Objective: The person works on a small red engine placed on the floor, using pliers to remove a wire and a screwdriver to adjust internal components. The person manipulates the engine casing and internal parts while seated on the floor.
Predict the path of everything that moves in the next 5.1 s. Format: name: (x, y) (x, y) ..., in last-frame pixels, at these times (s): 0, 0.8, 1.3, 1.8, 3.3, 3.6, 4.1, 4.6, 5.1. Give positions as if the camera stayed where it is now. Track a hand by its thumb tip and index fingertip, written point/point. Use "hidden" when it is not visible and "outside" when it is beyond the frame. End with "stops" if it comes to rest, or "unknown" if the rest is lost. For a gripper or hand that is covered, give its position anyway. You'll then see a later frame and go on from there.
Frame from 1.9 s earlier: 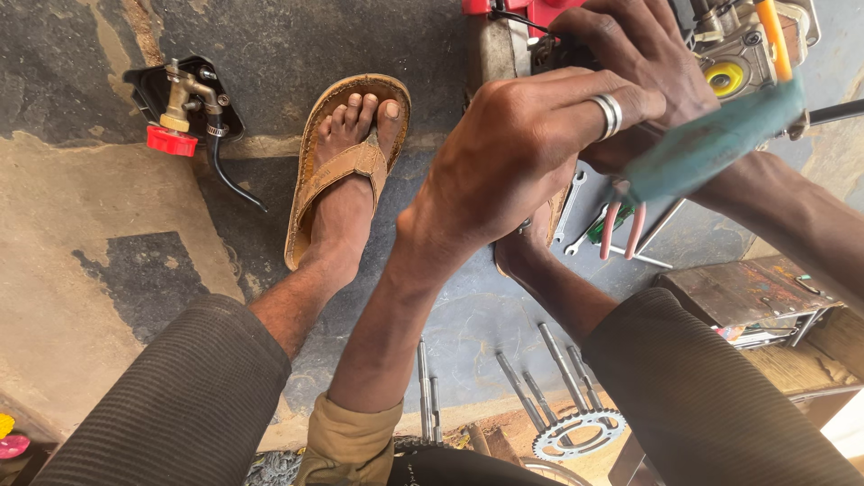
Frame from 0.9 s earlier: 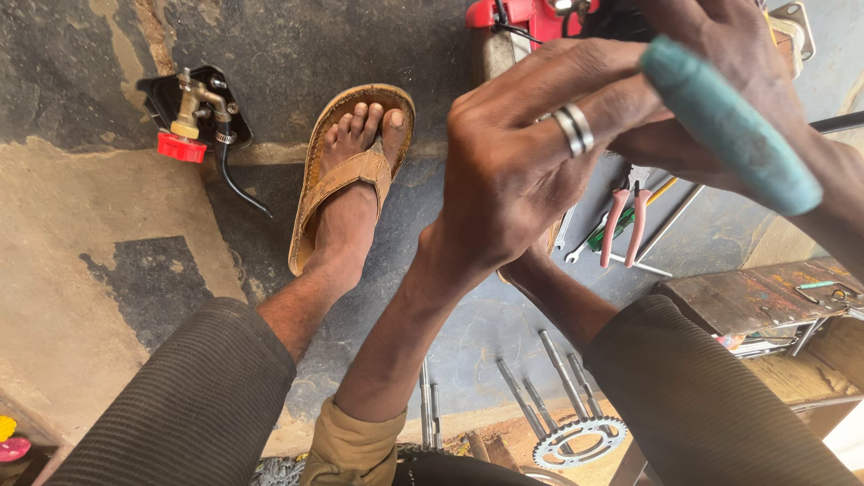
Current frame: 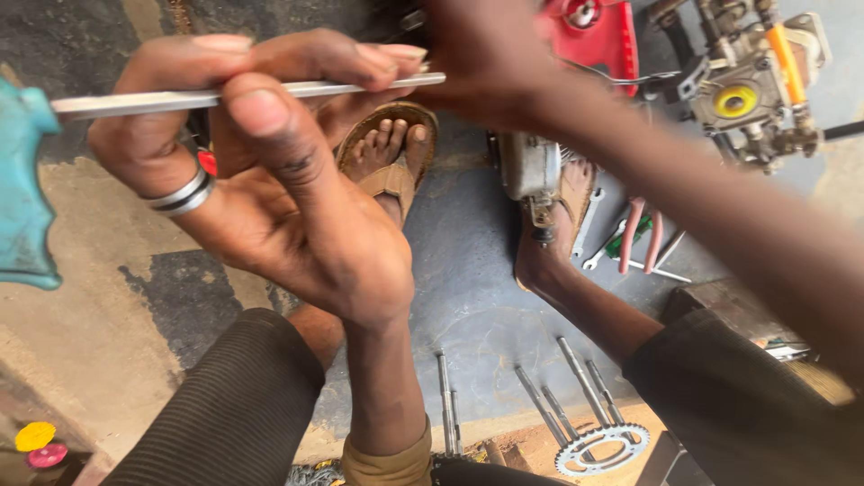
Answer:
teal T-handle screwdriver: (54, 111) (175, 79) (199, 41) (817, 52) hidden (615, 96) (618, 93) hidden hidden
small red engine: (574, 74) (574, 74) (574, 74) (574, 74) (590, 128) (591, 124) (592, 127) stops
black square air filter housing: (402, 22) hidden hidden (335, 82) stops
left hand: (276, 110)/(247, 76) (331, 75)/(312, 52) (359, 85)/(355, 67) (675, 145)/(712, 113) (578, 108)/(603, 94) (563, 106)/(601, 87) (562, 107)/(602, 90) (559, 106)/(597, 88) (596, 114)/(585, 100)
right hand: (368, 88)/(386, 12) (400, 76)/(398, 54) (453, 125)/(458, 102) (542, 198)/(540, 190) (535, 192)/(552, 164) (531, 189)/(554, 154) (535, 190)/(557, 157) (535, 186)/(570, 152) (533, 188)/(563, 155)

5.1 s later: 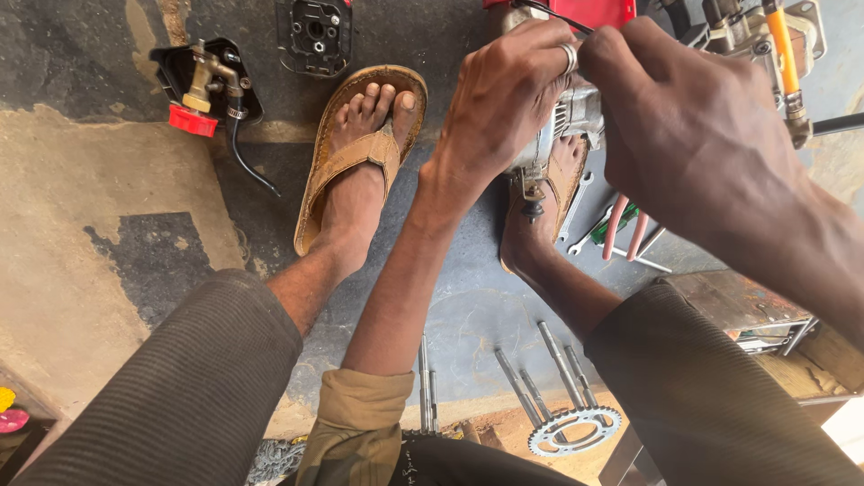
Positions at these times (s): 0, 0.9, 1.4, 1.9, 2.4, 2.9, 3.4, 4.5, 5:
teal T-handle screwdriver: hidden (646, 56) (614, 51) (608, 53) (602, 55) (594, 58) (607, 91) (839, 28) (773, 23)
small red engine: (574, 84) (586, 84) (587, 84) (551, 115) (571, 106) (577, 88) (565, 85) (572, 66) (576, 58)
left hand: (584, 72)/(573, 58) (596, 64)/(588, 47) (583, 63)/(593, 37) (545, 61)/(536, 57) (564, 65)/(554, 48) (562, 52)/(592, 23) (559, 48)/(587, 34) (571, 41)/(595, 2) outside
right hand: (522, 162)/(553, 129) (523, 181)/(531, 162) (527, 164)/(548, 133) (527, 168)/(540, 145) (532, 157)/(558, 131) (544, 145)/(565, 111) (633, 131)/(636, 107) (528, 175)/(545, 140) (532, 159)/(531, 140)

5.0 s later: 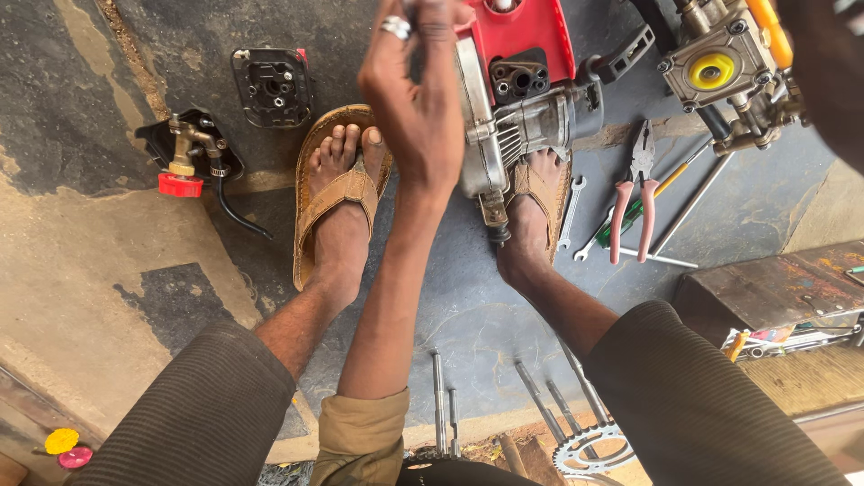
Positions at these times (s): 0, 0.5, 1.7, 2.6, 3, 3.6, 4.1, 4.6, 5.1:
teal T-handle screwdriver: (737, 15) (662, 21) (541, 57) (660, 8) (611, 14) (539, 40) (534, 59) (545, 65) (555, 70)
small red engine: (520, 88) (497, 90) (476, 61) (477, 57) (486, 58) (487, 54) (483, 62) (480, 61) (498, 60)
left hand: (452, 9)/(466, 23) (473, 85)/(441, 106) (392, 10)/(390, 9) (330, 73)/(300, 43) (468, 79)/(402, 20) (530, 87)/(469, 17) (524, 93)/(479, 29) (518, 102)/(476, 31) (528, 105)/(504, 36)
right hand: (513, 176)/(514, 156) (588, 100)/(588, 85) (524, 72)/(505, 50) outside/(610, 12) outside/(584, 9) (570, 5)/(577, 7) outside/(580, 20) (532, 55)/(536, 40) (634, 108)/(557, 34)

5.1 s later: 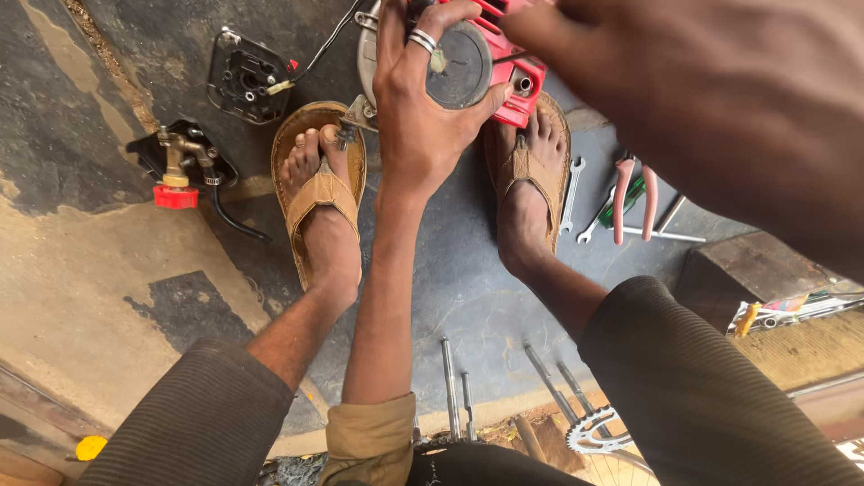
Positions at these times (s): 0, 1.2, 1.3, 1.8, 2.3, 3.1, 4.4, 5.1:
teal T-handle screwdriver: (520, 55) (602, 42) (509, 66) (570, 28) (570, 33) (592, 19) (598, 79) (570, 64)
right hand: (607, 89)/(517, 17) (581, 95)/(599, 34) (591, 108)/(576, 50) (551, 85)/(613, 0) (560, 93)/(602, 30) (571, 77)/(647, 57) (548, 96)/(584, 68) (616, 95)/(545, 36)

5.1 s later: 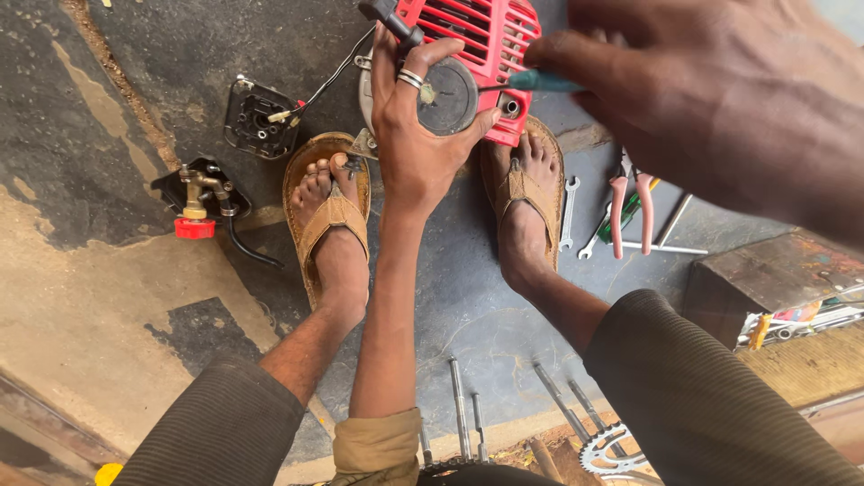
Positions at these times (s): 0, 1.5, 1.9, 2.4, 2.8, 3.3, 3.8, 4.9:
teal T-handle screwdriver: (543, 82) (544, 55) (540, 60) (553, 49) (546, 84) (564, 59) (549, 76) (512, 79)
right hand: (587, 107)/(518, 60) (525, 127)/(557, 17) (525, 113)/(556, 52) (542, 126)/(563, 29) (515, 93)/(557, 52) (537, 125)/(495, 60) (564, 131)/(522, 65) (559, 121)/(502, 83)

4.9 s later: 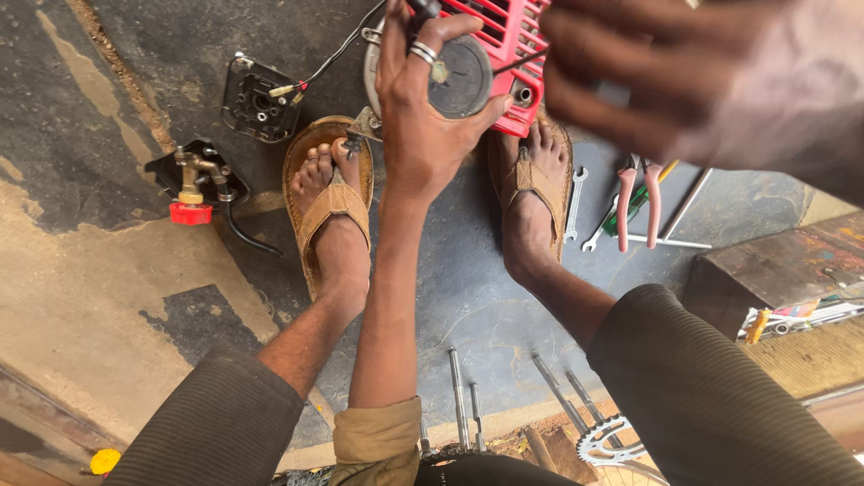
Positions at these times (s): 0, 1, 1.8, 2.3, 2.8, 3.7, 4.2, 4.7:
teal T-handle screwdriver: (533, 57) (589, 26) (587, 22) (583, 61) (549, 63) (521, 71) (584, 58) (616, 38)
small red engine: (467, 57) (467, 55) (465, 56) (464, 55) (469, 54) (466, 56) (469, 54) (458, 31)
right hand: (580, 103)/(525, 59) (562, 62)/outside (560, 82)/(612, 6) (577, 141)/(539, 45) (617, 89)/(538, 48) (583, 162)/(550, 127) (583, 113)/(575, 67) (572, 100)/outside

